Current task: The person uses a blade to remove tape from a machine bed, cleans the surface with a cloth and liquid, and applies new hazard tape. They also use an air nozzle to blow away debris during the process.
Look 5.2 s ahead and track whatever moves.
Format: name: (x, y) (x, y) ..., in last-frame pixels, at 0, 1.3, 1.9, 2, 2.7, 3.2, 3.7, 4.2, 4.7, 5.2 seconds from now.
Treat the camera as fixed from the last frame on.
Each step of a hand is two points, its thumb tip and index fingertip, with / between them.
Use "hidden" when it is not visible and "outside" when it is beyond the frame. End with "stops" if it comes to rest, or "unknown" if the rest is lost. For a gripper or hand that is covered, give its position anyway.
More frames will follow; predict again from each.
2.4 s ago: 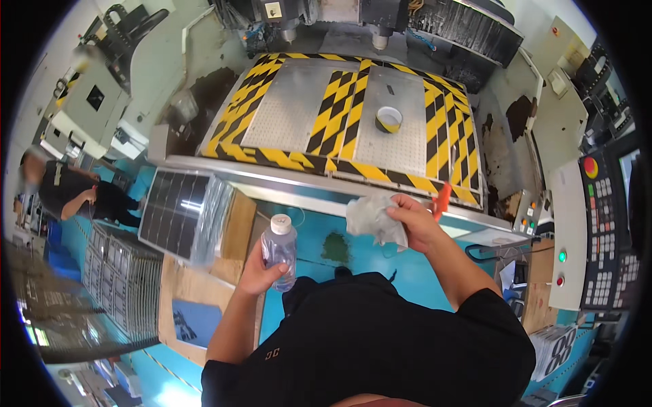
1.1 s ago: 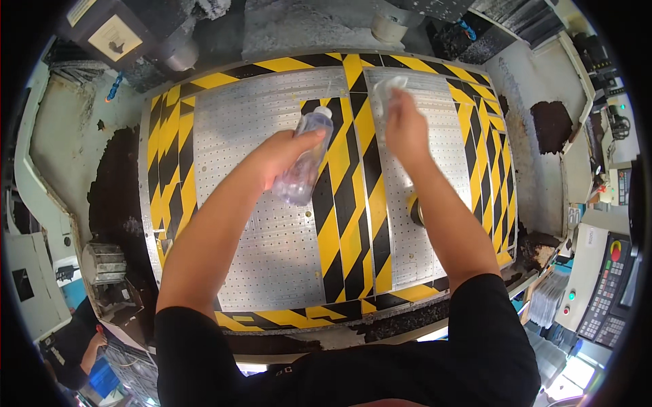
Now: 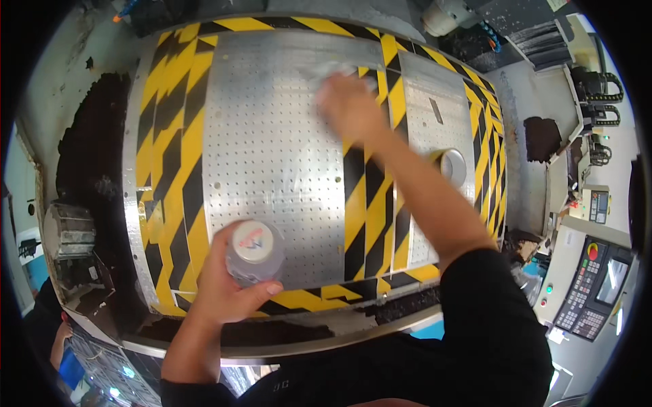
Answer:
clear plastic bottle with white cap: (255, 254) (247, 251) (232, 242) (234, 242) (232, 243) (230, 248) (227, 250) stops
white cleaning cloth: (328, 77) (303, 117) (311, 72) (357, 46) (302, 146) stops
left hand: (277, 284)/(245, 220) (269, 280)/(239, 222) (257, 274)/(229, 214) (259, 275)/(231, 213) (257, 279)/(213, 207) (255, 286)/(213, 214) (254, 289)/(212, 215) stops
right hand: (319, 100)/(331, 80) (293, 178)/(297, 133) (283, 120)/(303, 78) (322, 85)/(347, 58) (365, 78)/(368, 68) (377, 67)/(376, 56) stops

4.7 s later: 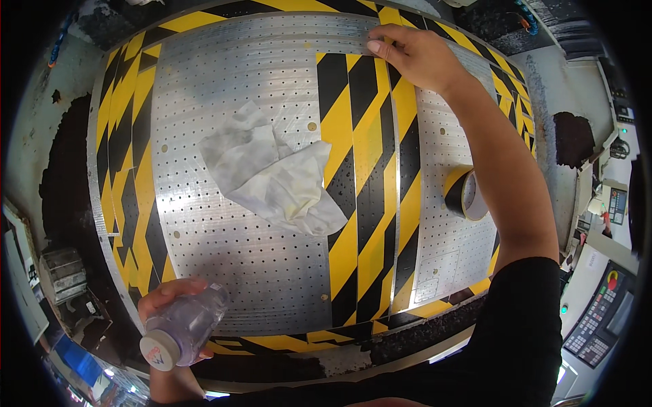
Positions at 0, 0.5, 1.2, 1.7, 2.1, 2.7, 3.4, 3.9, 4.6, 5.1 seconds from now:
clear plastic bottle with white cap: (186, 326) (185, 326) (182, 325) (203, 279) (274, 153) (232, 304) (219, 328) (220, 335) (224, 325) (219, 304)
white cleaning cloth: (271, 174) (271, 174) (256, 179) (361, 145) stops
small metal blade: (457, 108) (457, 108) (457, 108) (457, 108) (449, 102) (362, 15) (355, 24) (351, 21) (361, 40) (434, 75)
left hand: (220, 363)/(166, 285) (219, 364)/(168, 287) (222, 357)/(171, 287) (237, 324)/(195, 239) (296, 174)/(270, 111) (266, 349)/(222, 257) (247, 364)/(210, 287) (245, 371)/(214, 292) (254, 363)/(215, 285) (246, 341)/(215, 269)
right hand: (372, 46)/(376, 36) (368, 45)/(376, 37) (258, 184)/(238, 144) (399, 138)/(401, 102) (455, 107)/(460, 104) (379, 23)/(375, 15) (372, 27)/(372, 22) (369, 23)/(368, 18) (375, 44)/(376, 38) (368, 152)/(362, 105)

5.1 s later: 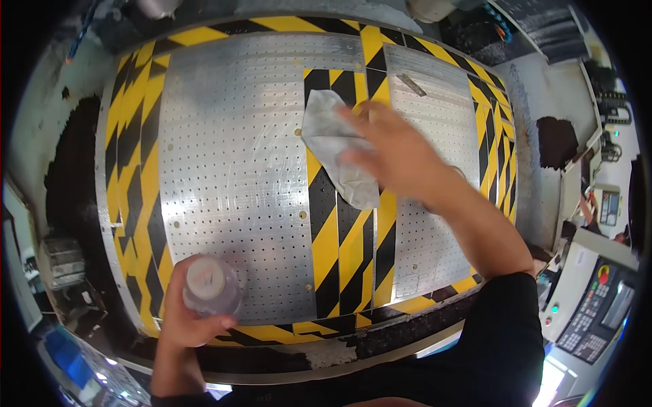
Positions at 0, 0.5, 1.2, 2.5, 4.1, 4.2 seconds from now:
clear plastic bottle with white cap: (212, 288) (299, 156) (208, 217) (168, 281) (171, 274) (179, 272)
white cleaning cloth: (336, 146) (369, 161) (376, 34) (359, 45) (287, 236) (319, 229)
left hand: (235, 323)/(210, 256) (330, 135)/(308, 141) (228, 242)/(201, 177) (205, 295)/(164, 243) (203, 272)/(164, 226) (207, 273)/(167, 226)
right hand: (351, 154)/(346, 113) (386, 161)/(384, 152) (329, 48)/(360, 29) (326, 66)/(356, 56) (298, 238)/(300, 222) (329, 232)/(332, 218)

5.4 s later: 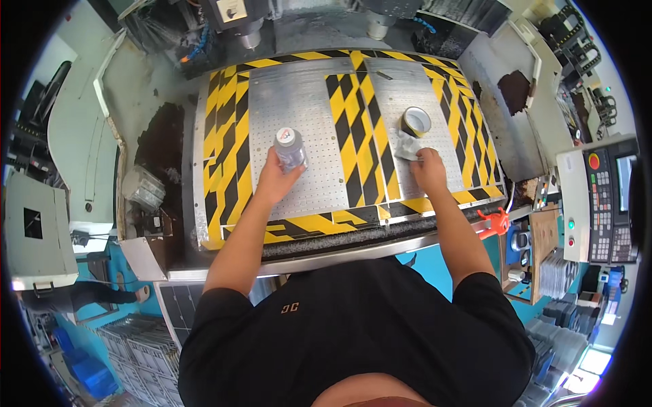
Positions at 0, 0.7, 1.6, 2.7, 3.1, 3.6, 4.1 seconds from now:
clear plastic bottle with white cap: (289, 150) (315, 153) (327, 142) (461, 112) (457, 119) stops
roll of yellow and black hazard tape: (416, 122) (416, 122) (416, 122) (416, 122) (413, 121) (259, 200) outside
orange air blow gun: (495, 223) (494, 221) (503, 216) (504, 218) (516, 216) (498, 220) (338, 395)
left hand: (304, 166)/(286, 145) (323, 173)/(307, 147) (317, 214)/(311, 189) (461, 128)/(448, 105) (416, 143)/(411, 133) (254, 213)/(251, 194) outside
right hand: (415, 161)/(420, 155) (461, 217)/(463, 212) (492, 225)/(495, 228) (490, 226)/(493, 218) (499, 224)/(501, 217) (489, 229)/(486, 204) (355, 365)/(352, 350)

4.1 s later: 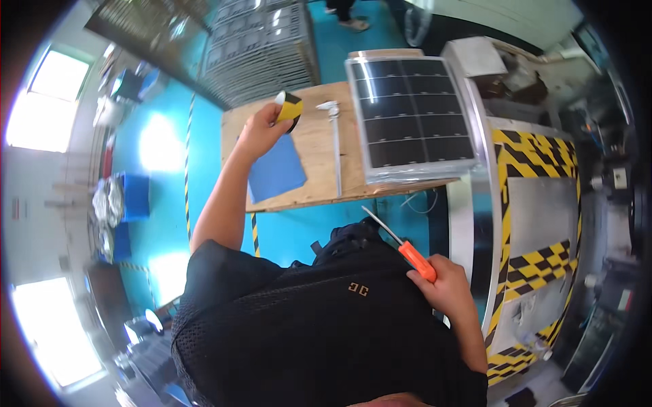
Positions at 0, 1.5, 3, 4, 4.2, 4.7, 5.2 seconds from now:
roll of yellow and black hazard tape: (287, 111) (453, 338) (439, 365) (434, 369) (433, 370) (432, 373) (428, 374)
orange air blow gun: (416, 259) (463, 403) stops
left hand: (289, 120)/(285, 113) (448, 332)/(459, 329) (450, 357)/(458, 355) (447, 358)/(456, 356) (446, 359)/(455, 357) (444, 363)/(454, 361) (441, 365)/(451, 364)
right hand: (412, 274)/(427, 269) (400, 352)/(392, 347) (441, 369)/(446, 367) (436, 371)/(441, 381) (436, 372)/(440, 382) (435, 373)/(437, 383) (430, 372)/(437, 386)

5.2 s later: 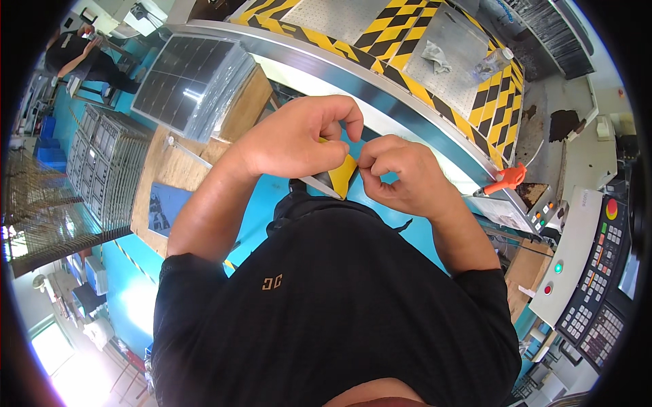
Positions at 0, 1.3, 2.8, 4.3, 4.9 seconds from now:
roll of yellow and black hazard tape: (334, 173) (335, 175) (347, 166) (334, 19) outside
left hand: (337, 151)/(348, 137) (340, 155)/(353, 142) (325, 158)/(323, 154) (320, 12)/outside outside
right hand: (365, 176)/(379, 174) (367, 171)/(368, 166) (344, 192)/(351, 183) (327, 38)/(344, 41) (352, 7)/(356, 15)

